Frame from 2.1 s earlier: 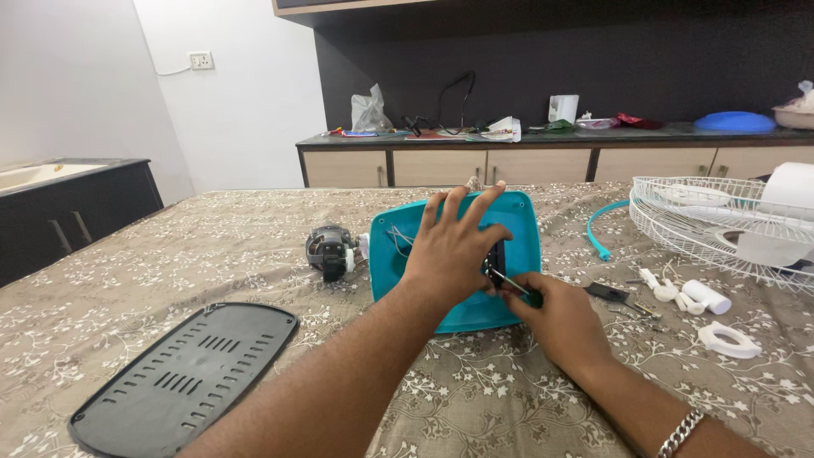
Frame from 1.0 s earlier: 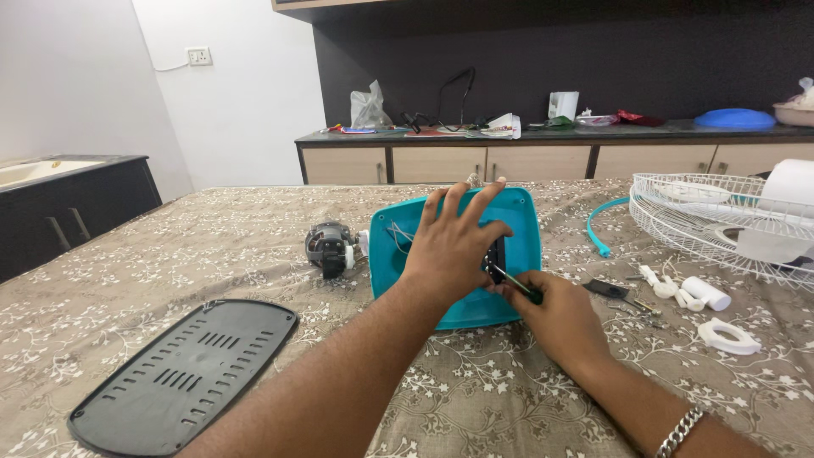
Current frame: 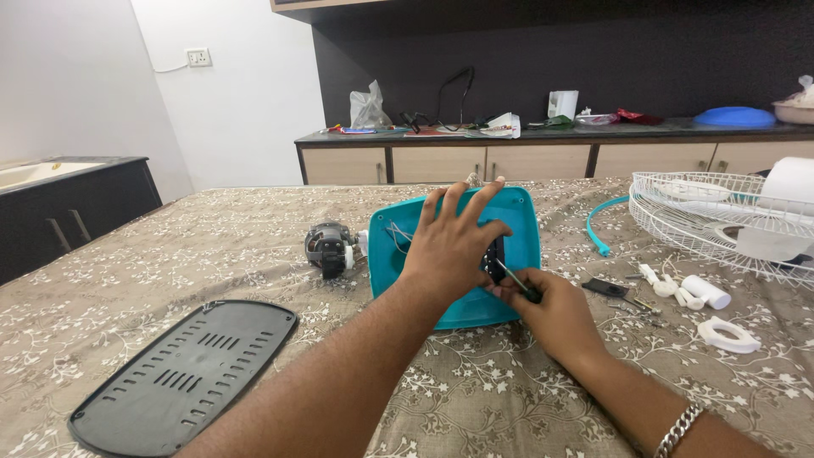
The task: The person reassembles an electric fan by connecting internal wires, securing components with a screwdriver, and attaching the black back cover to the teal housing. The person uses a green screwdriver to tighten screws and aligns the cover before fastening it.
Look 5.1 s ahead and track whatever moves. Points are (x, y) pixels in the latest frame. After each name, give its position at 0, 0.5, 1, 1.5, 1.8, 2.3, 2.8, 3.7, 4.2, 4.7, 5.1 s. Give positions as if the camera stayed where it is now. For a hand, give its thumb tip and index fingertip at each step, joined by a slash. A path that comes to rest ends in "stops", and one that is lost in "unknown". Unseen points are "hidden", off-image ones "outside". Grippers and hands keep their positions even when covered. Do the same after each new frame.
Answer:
green-handled screwdriver: (525, 288) (526, 287) (523, 290) (519, 288) (517, 291) (519, 291) (525, 282) (545, 309) (542, 316) (530, 322) (519, 308)
right hand: (503, 294)/(508, 287) (505, 292)/(508, 290) (508, 299)/(507, 289) (502, 294)/(511, 283) (504, 292)/(513, 290) (504, 300)/(511, 285) (511, 284)/(519, 282) (532, 313)/(529, 295) (525, 320)/(532, 309) (529, 307)/(516, 328) (522, 300)/(512, 309)

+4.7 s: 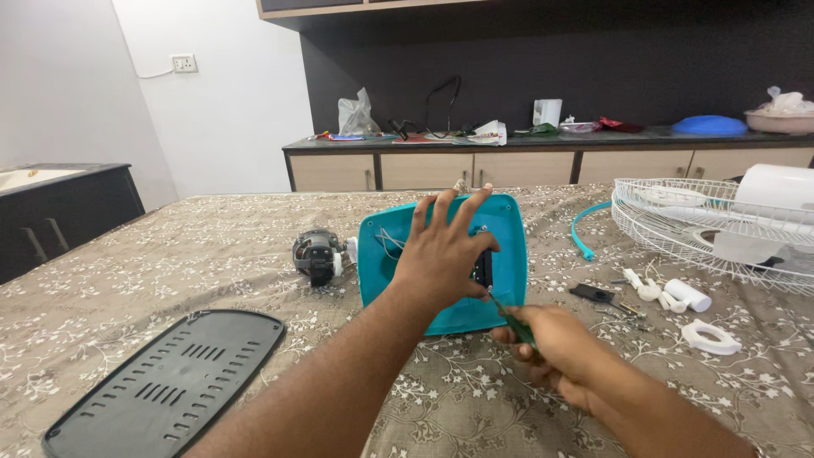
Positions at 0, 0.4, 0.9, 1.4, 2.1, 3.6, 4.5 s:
green-handled screwdriver: (518, 327) (507, 314) (528, 330) (525, 331) (524, 333) (521, 332) (515, 328)
right hand: (516, 312)/(504, 333) (510, 305)/(500, 314) (501, 300)/(489, 306) (497, 300)/(503, 309) (494, 297)/(496, 302) (501, 293)/(493, 309) (509, 308)/(493, 323)

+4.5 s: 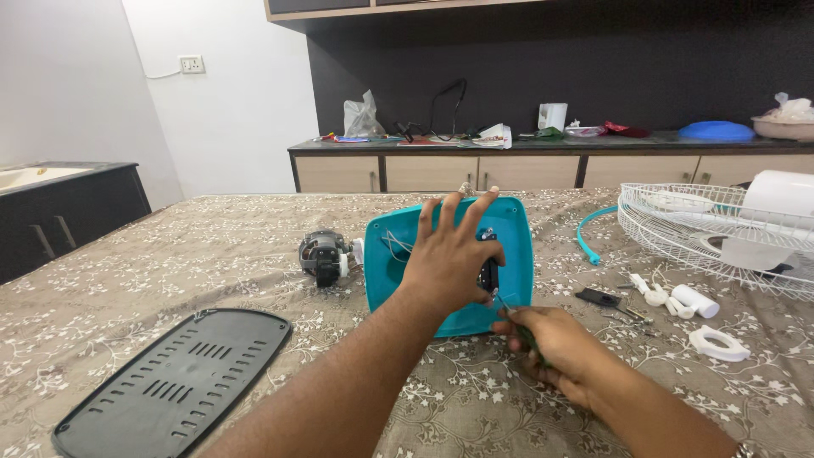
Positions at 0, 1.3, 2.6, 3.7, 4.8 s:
green-handled screwdriver: (521, 331) (506, 312) (522, 332) hidden (521, 322)
left hand: (480, 309)/(494, 266) (481, 306)/(495, 266) (482, 301)/(496, 261) (460, 206)/(438, 196) (443, 209)/(417, 218)
right hand: (515, 311)/(499, 325) (507, 314)/(503, 322) (506, 302)/(490, 317) (506, 304)/(517, 316) (507, 292)/(505, 308)

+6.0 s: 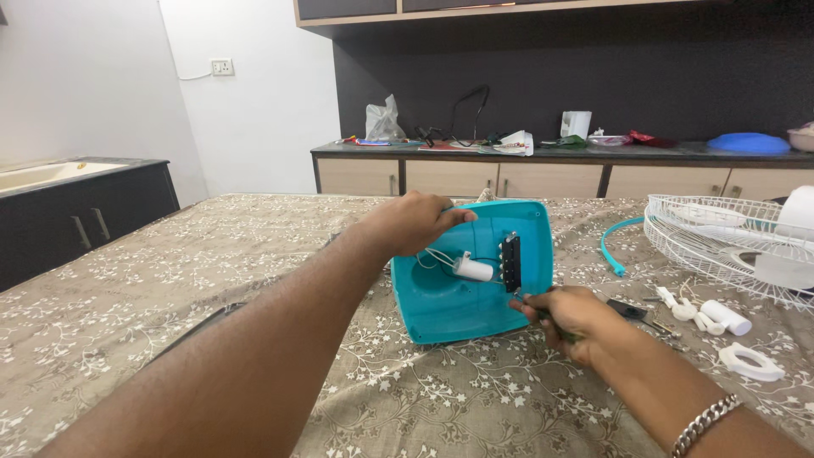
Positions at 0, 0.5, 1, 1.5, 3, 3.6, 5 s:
green-handled screwdriver: (552, 324) (559, 326) (590, 337) (590, 337) (590, 337) (590, 337) hidden
black vented back cover: (203, 326) (203, 326) (203, 326) (203, 326) (461, 425) (483, 421) (497, 416)
left hand: (476, 215)/(444, 223) (478, 216)/(445, 222) (453, 188)/(434, 195) (273, 275)/(245, 272) (452, 372)/(436, 365) (466, 360)/(466, 349) (501, 356)/(489, 332)
right hand: (530, 298)/(520, 302) (538, 298)/(532, 301) (572, 312)/(576, 301) (590, 311)/(598, 300) (522, 356)/(520, 344) (504, 379)/(484, 362) (528, 353)/(537, 358)

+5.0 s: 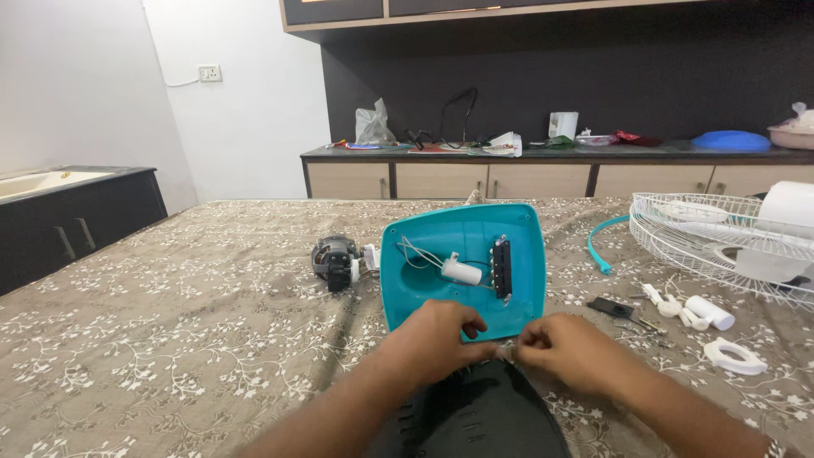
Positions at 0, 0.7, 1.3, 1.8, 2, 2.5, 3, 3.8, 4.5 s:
small metal screws: hidden (497, 354) (540, 338) (538, 342) (538, 344) (539, 343) (541, 346) hidden hidden
left hand: (489, 359)/(477, 335) (488, 366)/(477, 361) (533, 306)/(523, 302) (472, 367)/(475, 353) (480, 371)/(481, 353) (509, 378)/(480, 362) (506, 371)/(487, 361) (544, 324)/(542, 313) (475, 347)/(465, 329)
right hand: (515, 355)/(525, 360) (547, 284)/(515, 296) (544, 308)/(520, 305) (546, 308)/(519, 308) (546, 310)/(519, 311) (548, 306)/(519, 311) (548, 307)/(519, 311) (552, 310)/(527, 311) (583, 302)/(605, 316)

